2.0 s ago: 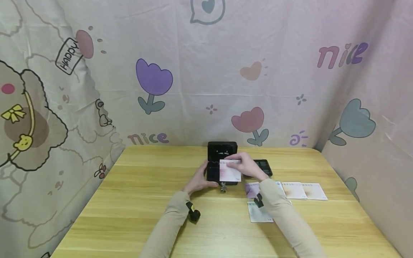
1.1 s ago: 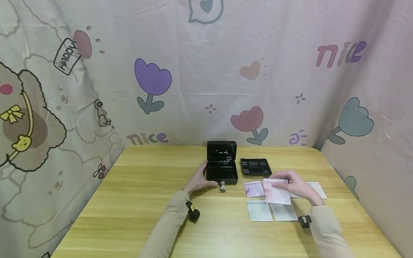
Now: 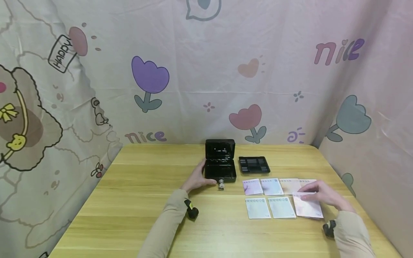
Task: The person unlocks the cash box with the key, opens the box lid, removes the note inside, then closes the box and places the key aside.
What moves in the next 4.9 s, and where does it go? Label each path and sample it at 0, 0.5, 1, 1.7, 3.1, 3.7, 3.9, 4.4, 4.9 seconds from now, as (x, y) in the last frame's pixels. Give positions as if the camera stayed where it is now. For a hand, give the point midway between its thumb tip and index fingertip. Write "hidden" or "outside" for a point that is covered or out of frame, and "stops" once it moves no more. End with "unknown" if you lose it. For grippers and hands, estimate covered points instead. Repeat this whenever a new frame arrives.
right hand: (299, 199) (297, 202) (297, 202) (294, 191) (252, 166) stops

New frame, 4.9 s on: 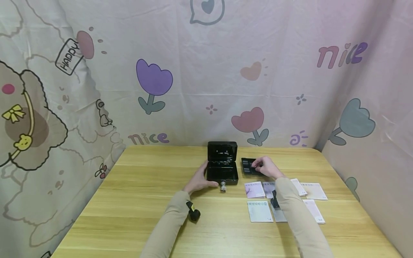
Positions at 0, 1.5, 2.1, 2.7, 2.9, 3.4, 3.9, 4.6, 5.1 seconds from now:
black coin tray: (256, 167) (239, 169) (227, 170) (223, 170) (223, 171) stops
right hand: (252, 170) (235, 173) (224, 172) (221, 172) (220, 171) (217, 171) (217, 173) (217, 174) (226, 156)

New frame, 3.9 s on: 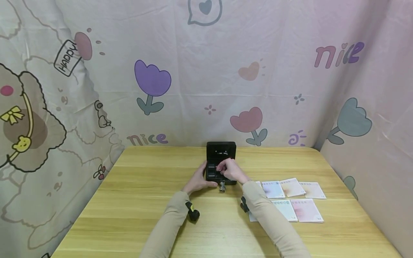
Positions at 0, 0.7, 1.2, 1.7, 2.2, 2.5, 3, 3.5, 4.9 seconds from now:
left hand: (210, 173) (209, 172) (209, 173) (206, 158) (198, 154) (200, 159) (198, 170) (201, 174) (204, 171)
right hand: (216, 173) (216, 174) (225, 156) (234, 149) (234, 152) (236, 157) (235, 170) (234, 174) (218, 191)

